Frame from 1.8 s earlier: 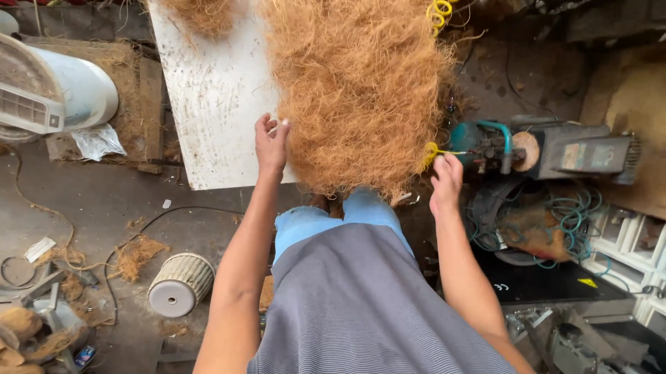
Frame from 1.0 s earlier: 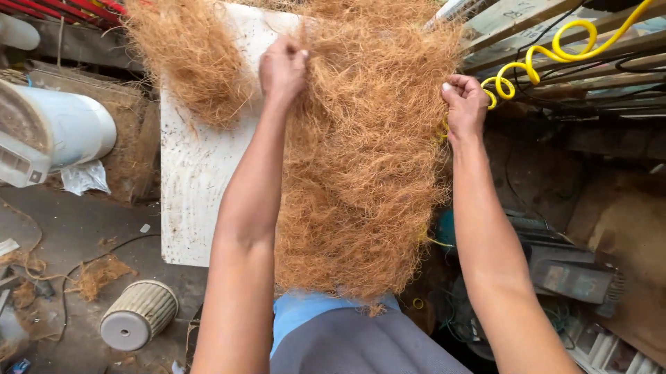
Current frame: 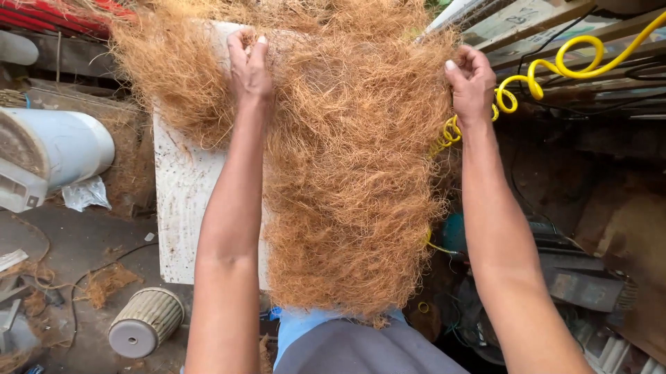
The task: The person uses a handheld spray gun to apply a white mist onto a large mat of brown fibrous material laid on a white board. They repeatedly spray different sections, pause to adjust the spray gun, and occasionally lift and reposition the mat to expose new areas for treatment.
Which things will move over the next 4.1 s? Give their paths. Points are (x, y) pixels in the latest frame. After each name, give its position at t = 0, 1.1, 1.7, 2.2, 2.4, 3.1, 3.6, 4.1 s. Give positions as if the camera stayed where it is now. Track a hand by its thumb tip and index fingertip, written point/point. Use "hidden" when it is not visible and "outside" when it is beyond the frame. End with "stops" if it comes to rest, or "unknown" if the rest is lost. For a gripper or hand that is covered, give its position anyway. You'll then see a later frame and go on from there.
left hand: (253, 37)/(249, 34) (260, 144)/(252, 131) (270, 165)/(262, 155) (263, 238)/(261, 229) (250, 226)/(237, 207) (267, 174)/(256, 161) (278, 302)/(262, 278) (263, 299)/(255, 279)
right hand: (450, 62)/(457, 47) (413, 193)/(425, 172) (433, 184)/(437, 176) (426, 215)/(425, 215) (451, 187)/(448, 181) (434, 174)/(440, 166) (398, 285)/(405, 273) (397, 308)/(405, 299)

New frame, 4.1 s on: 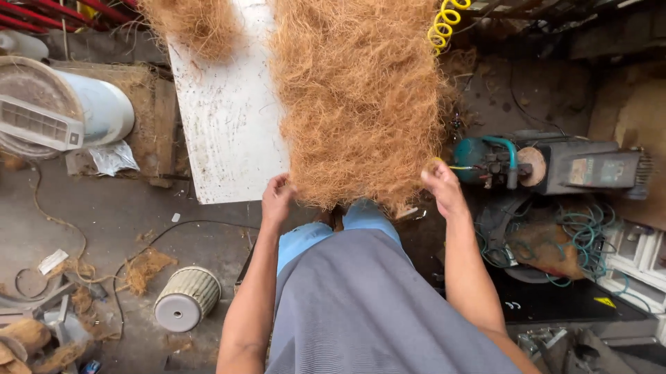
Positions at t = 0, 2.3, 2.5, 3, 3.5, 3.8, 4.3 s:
metal spray gun with canister: hidden outside outside (444, 219) (392, 236) (390, 209) (387, 156)
yellow coiled air hose: (444, 23) (485, 45) (485, 106) (466, 225) (463, 248) (439, 224) (422, 215)
left hand: (297, 186)/(286, 175) (353, 188)/(327, 208) (350, 197)/(326, 209) (437, 247)/(434, 242) (454, 282)/(473, 267) (450, 278)/(461, 270) (466, 279)/(473, 271)
right hand: (422, 172)/(428, 165) outside outside (453, 210)/(445, 216) (394, 225)/(399, 238) (394, 196)/(400, 212) (391, 129)/(396, 148)

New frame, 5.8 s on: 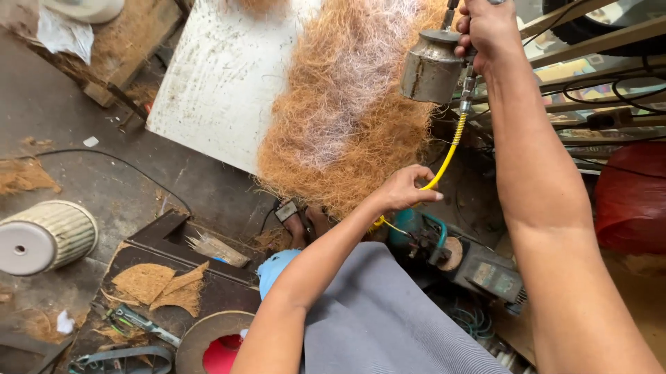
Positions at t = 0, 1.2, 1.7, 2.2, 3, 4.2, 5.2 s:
metal spray gun with canister: (442, 47) (454, 181) (425, 236) (439, 243) (409, 246) (267, 243) (325, 262)
yellow coiled air hose: (429, 187) (394, 252) (380, 266) (413, 277) (413, 287) (327, 239) (272, 268)
left hand: (440, 198)/(433, 192) (425, 285)/(420, 271) (398, 308)/(403, 292) (358, 271)/(359, 260) (202, 184)/(204, 166) (183, 135)/(188, 126) (178, 151)/(182, 124)
right hand: outside/(466, 15) (470, 158)/(461, 178) (435, 221)/(433, 240) (445, 240)/(437, 252) (407, 258)/(407, 254) (266, 245)/(265, 249) (336, 265)/(330, 264)

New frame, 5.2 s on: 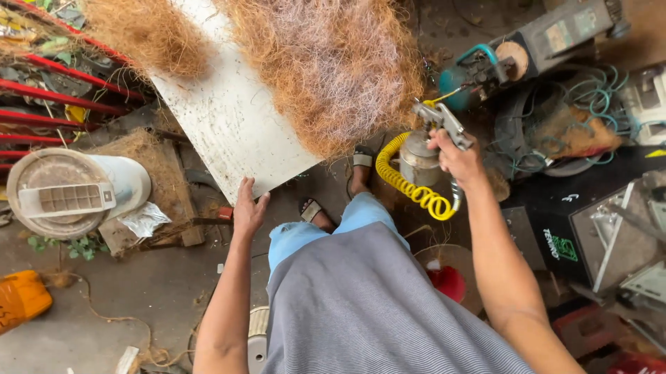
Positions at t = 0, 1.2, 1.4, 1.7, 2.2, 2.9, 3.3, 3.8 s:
metal spray gun with canister: (429, 140) outside outside outside (469, 21) (314, 200) (272, 173) (229, 158)
yellow coiled air hose: (401, 185) (430, 17) outside outside (435, 100) (303, 222) (271, 223) (263, 217)
left hand: (269, 194)/(253, 178) (283, 157)/(253, 156) (281, 156)/(251, 154) (283, 158)/(251, 156) (276, 176)/(245, 162) (248, 240)/(241, 219) (240, 259)/(237, 238) (310, 260)/(314, 231)
right hand: (439, 132)/(433, 139) outside outside outside outside/(473, 13) (308, 203)/(318, 202) (264, 173)/(275, 179) (206, 145)/(243, 139)

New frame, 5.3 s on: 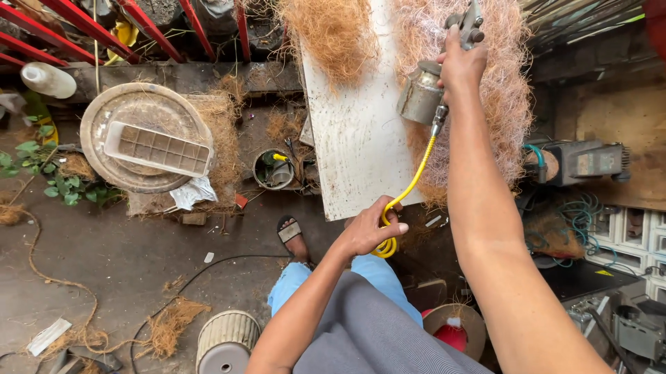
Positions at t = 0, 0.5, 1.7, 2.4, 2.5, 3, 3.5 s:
metal spray gun with canister: (435, 68) (456, 52) (489, 264) (553, 215) (562, 204) (604, 221) (569, 235)
yellow coiled air hose: (387, 231) (392, 210) (509, 234) (522, 268) (541, 257) (564, 236) (554, 252)
left hand: (406, 225)/(398, 214) (414, 202)/(403, 191) (426, 227)/(415, 213) (437, 218)/(424, 206) (445, 216)/(431, 205) (461, 203)/(428, 198) (449, 196)/(430, 194)
right hand: (454, 28)/(449, 43) (504, 9)/(492, 20) (485, 260)/(487, 258) (566, 204)/(560, 219) (574, 193)/(566, 205) (607, 216)/(601, 222) (571, 240)/(566, 235)

